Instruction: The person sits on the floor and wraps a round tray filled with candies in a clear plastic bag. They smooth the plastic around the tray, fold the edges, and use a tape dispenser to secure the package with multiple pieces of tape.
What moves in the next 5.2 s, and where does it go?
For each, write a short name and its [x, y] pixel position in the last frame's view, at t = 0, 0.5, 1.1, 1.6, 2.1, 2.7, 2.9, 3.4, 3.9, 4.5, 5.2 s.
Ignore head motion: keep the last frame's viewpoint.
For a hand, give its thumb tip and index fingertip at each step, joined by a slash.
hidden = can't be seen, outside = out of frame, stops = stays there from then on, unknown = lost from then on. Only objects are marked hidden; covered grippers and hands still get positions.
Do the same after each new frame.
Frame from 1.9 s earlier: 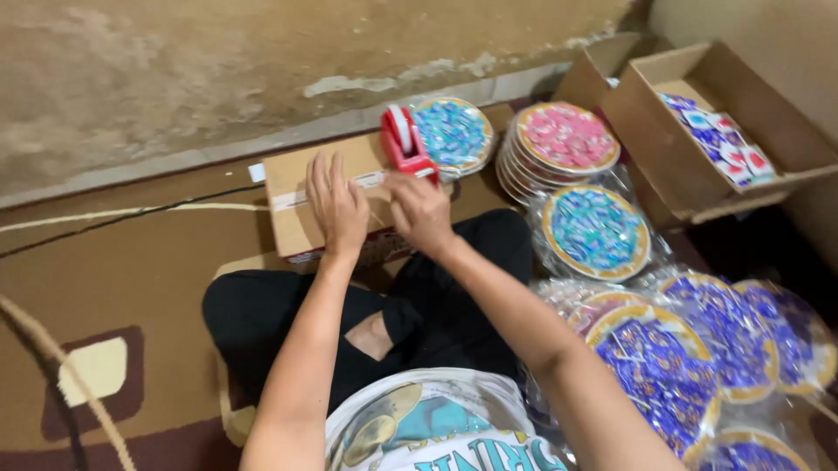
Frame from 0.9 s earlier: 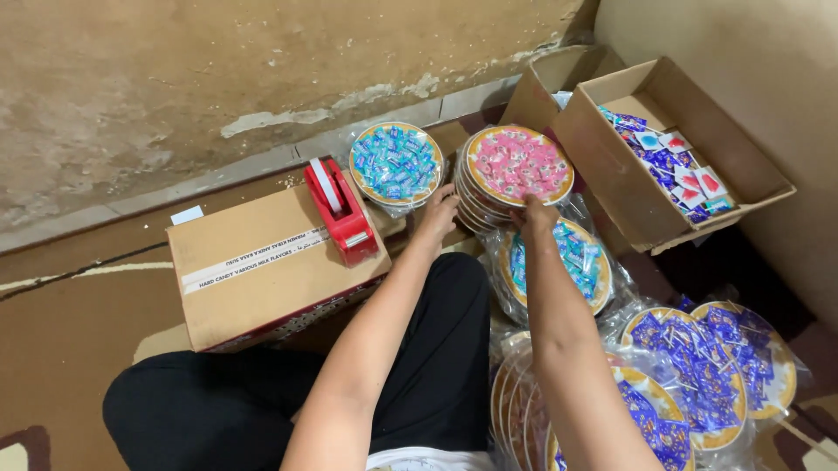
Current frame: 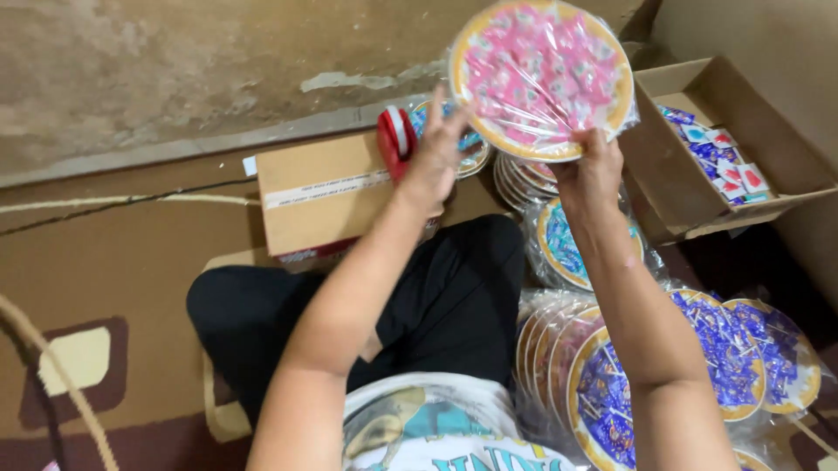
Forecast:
wrapped plate of pink candies: [541, 79] [328, 163] [315, 194] [308, 181] [493, 84] [559, 151] stops
plate of blue candies in a clear plastic bag: [576, 243] [576, 243] [576, 243] [576, 243] [576, 243] [576, 243] [576, 243] [587, 235] [578, 236] [606, 222] [359, 229]
left hand: [477, 104]/[440, 86] [282, 194]/[258, 173] [266, 207]/[238, 193] [268, 218]/[236, 206] [452, 115]/[413, 77] [527, 171]/[515, 152] [535, 166]/[517, 154] [547, 189]/[526, 177] [550, 238]/[537, 225] [550, 239]/[540, 225] [317, 266]/[287, 229]
right hand: [577, 137]/[586, 127] [386, 180]/[399, 151] [374, 224]/[376, 211] [361, 212]/[379, 178] [545, 129]/[557, 97] [589, 175]/[600, 165] [589, 182]/[599, 176] [609, 199]/[616, 200] [610, 242]/[615, 245] [661, 221]/[666, 227] [396, 160]/[392, 155]

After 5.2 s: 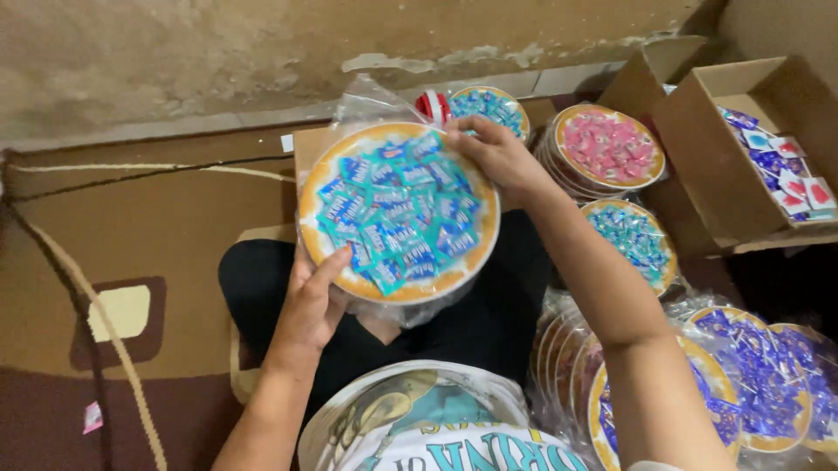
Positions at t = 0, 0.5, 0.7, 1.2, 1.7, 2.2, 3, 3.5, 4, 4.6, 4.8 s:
plate of blue candies in a clear plastic bag: [398, 212] [351, 178] [352, 173] [357, 177] [355, 164] [356, 166] [348, 168] [349, 166] [352, 163] stops
red tape dispenser: [433, 110] [433, 110] [433, 110] [433, 110] [433, 110] [433, 110] [433, 110] [433, 110] [433, 110] [448, 144] [448, 145]
left hand: [353, 246]/[325, 206] [332, 209]/[308, 210] [323, 204]/[320, 206] [309, 220]/[294, 219] [324, 197]/[310, 197] [337, 246]/[330, 242] [334, 278]/[342, 281] [293, 239]/[282, 233] [314, 190]/[294, 175] stops
right hand: [441, 143]/[437, 137] [406, 206]/[424, 200] [399, 188]/[418, 180] [451, 203]/[440, 203] [447, 258]/[429, 266] [407, 221]/[402, 210] [375, 204]/[376, 199] [429, 289]/[417, 282] [439, 233]/[450, 217] [437, 179]/[478, 165] [432, 184]/[478, 162]

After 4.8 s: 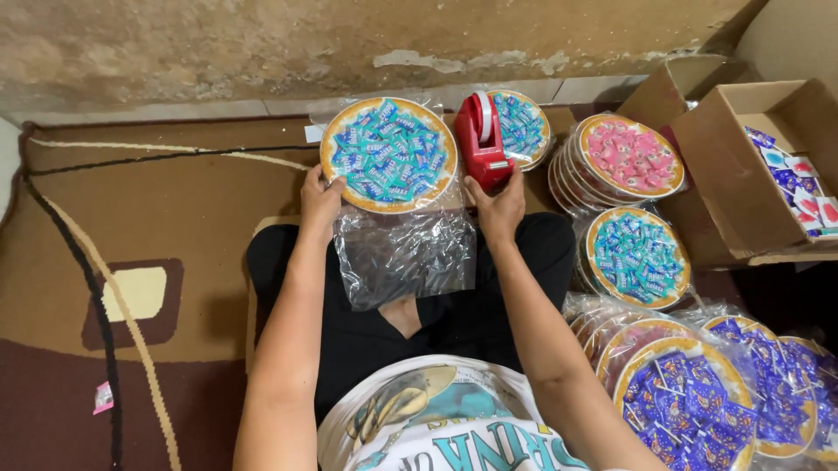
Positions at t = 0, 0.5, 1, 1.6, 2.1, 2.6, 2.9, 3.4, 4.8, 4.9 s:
left hand: [342, 174]/[324, 165] [341, 177]/[332, 171] [339, 257]/[318, 223] [346, 266]/[359, 253] [311, 283]/[336, 269] [409, 241]/[422, 212] [408, 236]/[418, 211] [404, 217]/[413, 192] [375, 198]/[351, 204] [393, 200]/[380, 196]
right hand: [463, 179]/[508, 160] [475, 199]/[470, 186] [451, 236]/[445, 219] [446, 240]/[440, 227] [481, 246]/[473, 217] [455, 219]/[453, 216] [434, 208]/[431, 213] [453, 185]/[448, 190] [422, 187]/[426, 188] [432, 177]/[433, 178]

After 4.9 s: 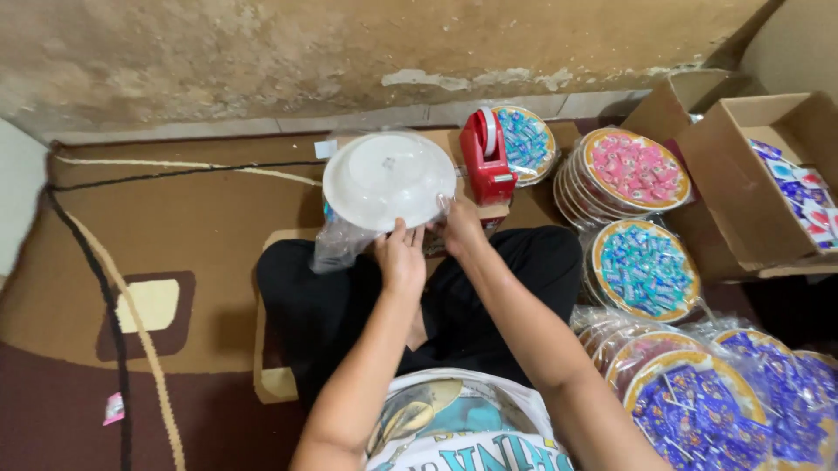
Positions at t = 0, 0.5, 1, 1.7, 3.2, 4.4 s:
left hand: [400, 214]/[387, 211] [324, 214]/[326, 206] [337, 209]/[328, 200] [373, 273]/[376, 270] [370, 296]/[373, 292] [345, 223]/[330, 223]
right hand: [438, 193]/[439, 193] [438, 207]/[437, 172] [462, 221]/[455, 208] [490, 249]/[486, 239] [383, 291]/[362, 251] [422, 206]/[413, 192]

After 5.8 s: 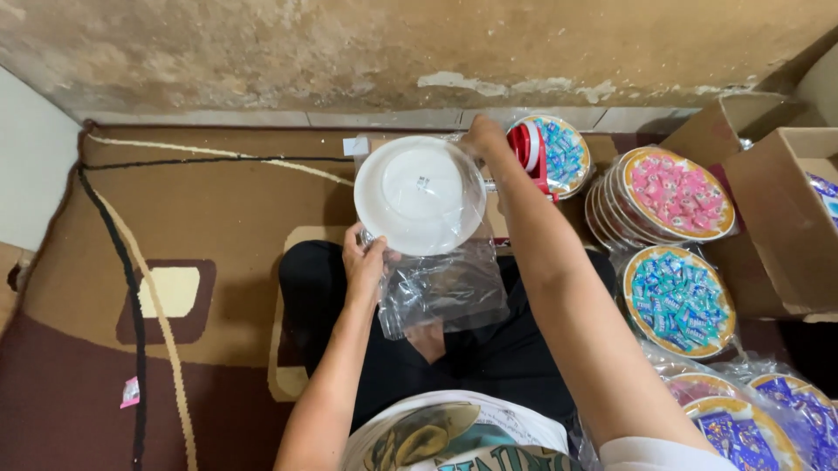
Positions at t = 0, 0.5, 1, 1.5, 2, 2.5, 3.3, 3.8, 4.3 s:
left hand: [382, 238]/[366, 223] [384, 236]/[366, 220] [391, 234]/[370, 212] [408, 307]/[365, 254] [383, 305]/[390, 292] [375, 316]/[388, 310] [461, 241]/[467, 224] [391, 235]/[378, 204] [388, 218]/[378, 193]
right hand: [462, 140]/[470, 136] [474, 110]/[466, 107] [389, 194]/[394, 165] [462, 211]/[450, 208] [414, 275]/[406, 249] [418, 275]/[405, 234] [481, 257]/[473, 237] [482, 261]/[471, 251] [483, 237]/[466, 225]

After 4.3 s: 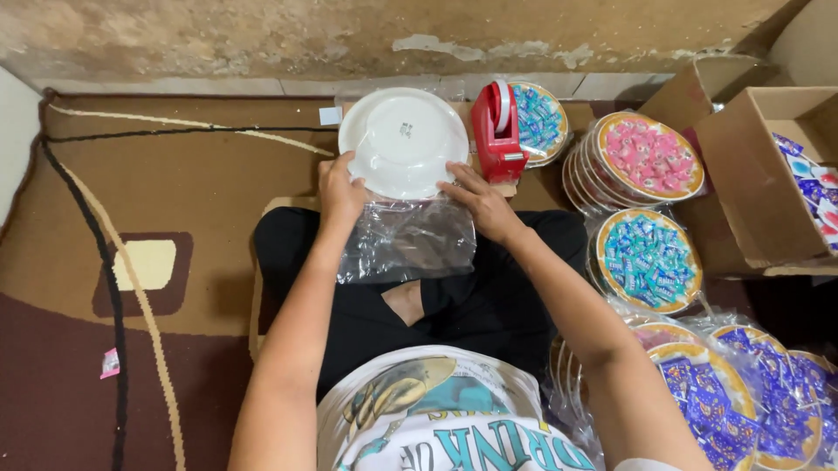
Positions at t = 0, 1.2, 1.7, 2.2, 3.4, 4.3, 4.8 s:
left hand: [362, 181]/[351, 156] [392, 248]/[402, 236] [362, 222]/[374, 219] [356, 232]/[363, 237] [402, 183]/[405, 167] [360, 225]/[339, 206] [353, 229]/[348, 211]
right hand: [454, 197]/[438, 185] [460, 208]/[447, 197] [446, 190]/[438, 180] [436, 167]/[436, 182] [439, 184]/[437, 188] [415, 186]/[417, 174] [446, 211]/[430, 183]

